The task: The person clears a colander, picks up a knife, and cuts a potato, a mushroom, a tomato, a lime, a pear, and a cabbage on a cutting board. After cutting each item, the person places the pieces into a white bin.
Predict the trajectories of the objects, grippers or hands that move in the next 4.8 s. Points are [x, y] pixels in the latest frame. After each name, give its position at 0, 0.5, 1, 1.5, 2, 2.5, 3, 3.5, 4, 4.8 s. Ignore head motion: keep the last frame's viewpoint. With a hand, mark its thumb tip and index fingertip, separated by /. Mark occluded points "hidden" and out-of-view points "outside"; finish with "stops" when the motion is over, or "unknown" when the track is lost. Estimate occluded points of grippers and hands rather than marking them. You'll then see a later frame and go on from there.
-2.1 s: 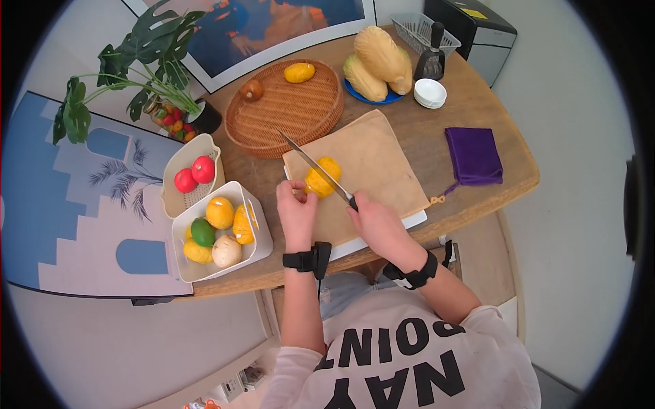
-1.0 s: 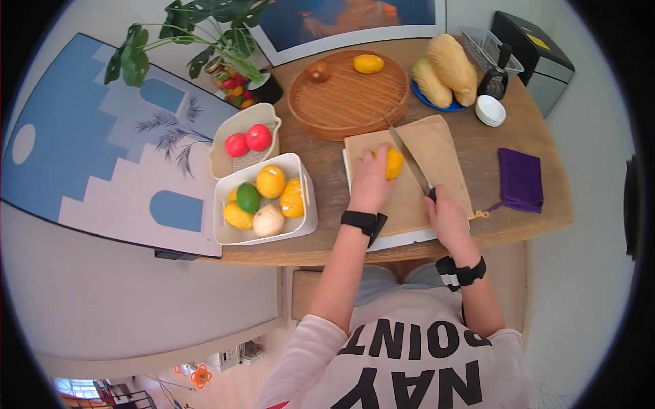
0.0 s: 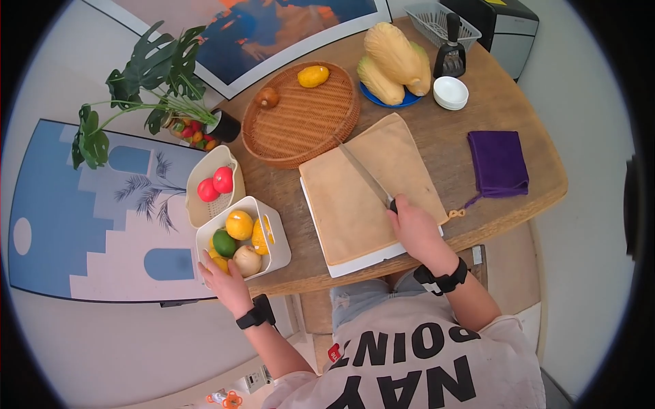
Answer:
kitchen knife with black handle: [367, 176] [370, 176] [366, 176] [367, 175] [365, 174] [365, 175] [364, 175] [359, 170] [354, 183] [349, 175]
yellow potato: [313, 76] [313, 76] [318, 76] [310, 77] [354, 202] [352, 211] [346, 206] stops
left hand: [229, 262]/[202, 251] [250, 165]/[229, 141] [308, 86]/[312, 65] [316, 86]/[300, 71] [356, 193]/[346, 194] [362, 216]/[344, 198] [350, 212]/[342, 201] [348, 202]/[340, 199] [341, 200]/[334, 198] [338, 208]/[332, 207]
right hand: [390, 213]/[400, 210] [391, 212]/[401, 210] [389, 214]/[399, 211] [389, 212]/[398, 209] [388, 211]/[398, 206] [386, 211]/[396, 208] [386, 212]/[397, 207] [383, 220]/[395, 216] [379, 223]/[390, 219] [374, 222]/[386, 216]

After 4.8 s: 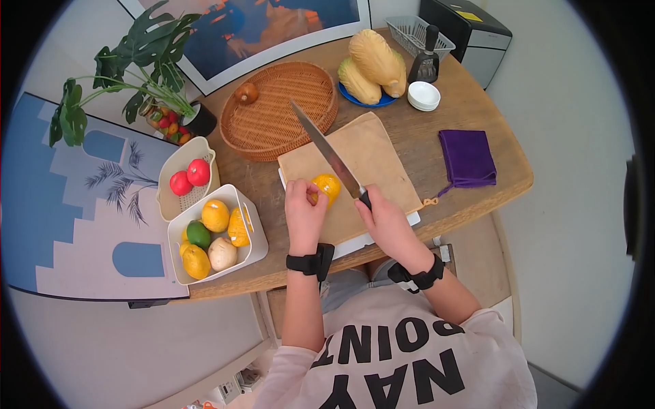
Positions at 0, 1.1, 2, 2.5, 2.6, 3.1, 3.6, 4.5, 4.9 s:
kitchen knife with black handle: [334, 160] [325, 174] [325, 176] [319, 171] [318, 177] [329, 169] [329, 166] [321, 177] [328, 167]
left hand: [319, 195]/[314, 193] [318, 193]/[312, 193] [314, 195]/[310, 195] [314, 199]/[309, 199] [314, 199]/[309, 198] [332, 201]/[308, 184] [326, 191]/[321, 190] [322, 197]/[317, 195] [305, 202]/[309, 184]
right hand: [357, 205]/[368, 199] [353, 212]/[363, 206] [352, 214]/[364, 208] [350, 214]/[362, 208] [348, 215]/[359, 209] [356, 209]/[366, 204] [357, 207]/[368, 203] [352, 213]/[363, 208] [357, 210]/[368, 206]

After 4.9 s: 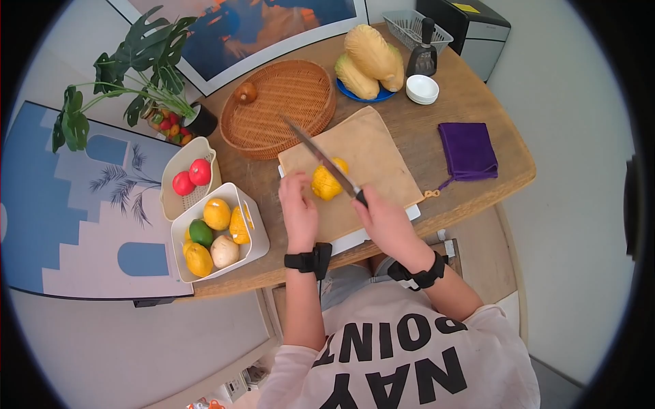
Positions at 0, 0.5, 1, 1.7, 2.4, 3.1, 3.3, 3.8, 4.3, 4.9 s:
kitchen knife with black handle: [325, 163] [353, 156] [349, 143] [336, 153] [328, 163] [325, 165] [330, 168] [319, 167] [317, 178] [322, 176]
yellow potato: [329, 179] [344, 178] [335, 182] [332, 184] stops
left hand: [305, 198]/[308, 180] [346, 191]/[333, 169] [332, 184]/[320, 179] [329, 185]/[323, 187] [322, 189]/[317, 188] [321, 188]/[320, 187] [324, 191]/[318, 189] [318, 190]/[314, 191] stops
right hand: [355, 205]/[367, 201] [376, 195]/[387, 193] [372, 190]/[381, 186] [362, 197]/[374, 195] [358, 203]/[369, 198] [357, 206]/[368, 202] [360, 205]/[371, 202] [353, 207]/[365, 202] [349, 215]/[360, 207] [353, 212]/[363, 206]

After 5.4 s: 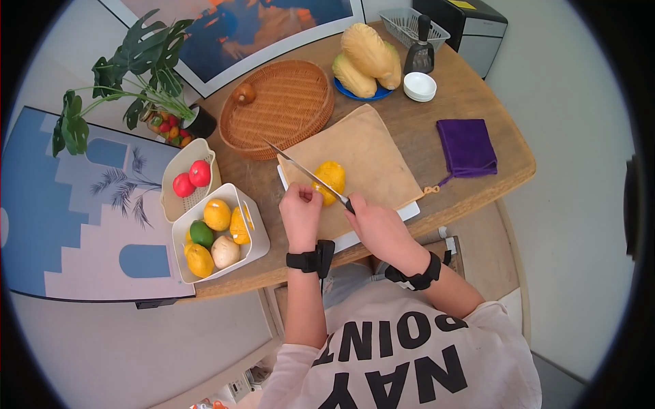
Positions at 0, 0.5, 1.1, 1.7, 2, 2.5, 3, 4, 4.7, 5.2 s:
kitchen knife with black handle: [312, 178] [311, 181] [347, 149] [337, 149] [331, 157] [327, 165] [326, 167] [321, 161] [323, 171] [318, 170]
yellow potato: [329, 182] [330, 179] [328, 169] [330, 182] stops
left hand: [313, 192]/[310, 193] [316, 192]/[309, 193] [332, 182]/[319, 158] [334, 191]/[324, 182] [330, 185]/[321, 182] [328, 186]/[321, 183] [327, 191]/[319, 187] [324, 194]/[316, 191] stops
right hand: [348, 215]/[358, 208] [348, 216]/[358, 208] [373, 193]/[384, 190] [364, 193]/[373, 188] [358, 197]/[368, 192] [358, 202]/[369, 197] [356, 204]/[367, 200] [356, 205]/[367, 198] [355, 207]/[366, 200] [354, 210]/[365, 206]

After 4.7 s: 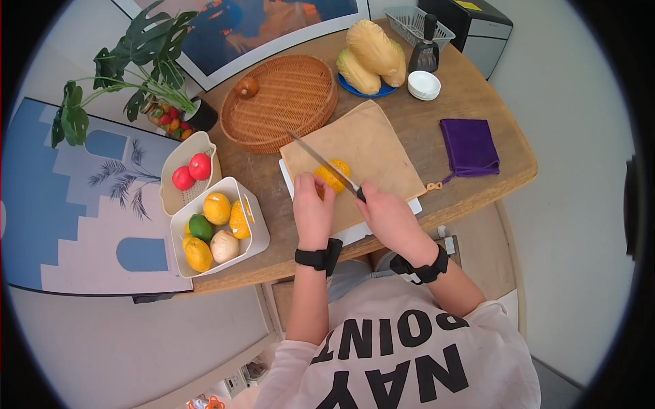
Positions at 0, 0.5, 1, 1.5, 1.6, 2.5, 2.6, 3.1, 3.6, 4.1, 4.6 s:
kitchen knife with black handle: [326, 166] [322, 165] [324, 168] [321, 173] [322, 173] [318, 169] [319, 174] [312, 172] [352, 145] [342, 151] [334, 160]
left hand: [326, 187]/[319, 186] [324, 189]/[318, 187] [324, 188]/[318, 188] [323, 191]/[316, 190] [322, 188]/[315, 189] [322, 189]/[317, 188] [321, 189]/[317, 188] [321, 190]/[314, 190] [339, 187]/[334, 159] [333, 177]/[324, 171] [333, 178]/[324, 175]
right hand: [358, 203]/[369, 197] [358, 206]/[368, 202] [358, 207]/[370, 201] [354, 211]/[365, 204] [356, 209]/[365, 201] [354, 209]/[365, 204] [353, 209]/[364, 205] [351, 212]/[361, 208] [378, 187]/[388, 183] [368, 195]/[379, 191] [362, 199]/[373, 193]

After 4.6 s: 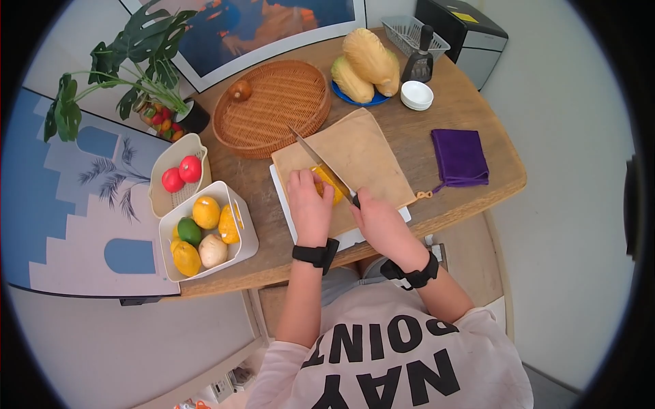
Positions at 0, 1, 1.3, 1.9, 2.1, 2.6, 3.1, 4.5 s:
kitchen knife with black handle: [325, 168] [325, 169] [345, 153] [344, 164] stops
yellow potato: [326, 184] [324, 181] [330, 171] [177, 183] [176, 187] [175, 198] stops
brown mushroom: [239, 91] [239, 91] [239, 91] [239, 91] [239, 91] [239, 91] hidden [326, 177]
left hand: [324, 186]/[316, 182] [324, 191]/[316, 184] [343, 191]/[337, 165] [184, 189]/[160, 173] [191, 175]/[164, 158] [242, 107]/[231, 81] [247, 102]/[239, 81] [332, 177]/[320, 171]
right hand: [353, 207]/[363, 202] [355, 208]/[366, 204] [370, 192]/[379, 189] [368, 196]/[376, 192] [368, 197]/[376, 193] [366, 200]/[376, 196] [366, 199]/[376, 195] [362, 205]/[372, 200]

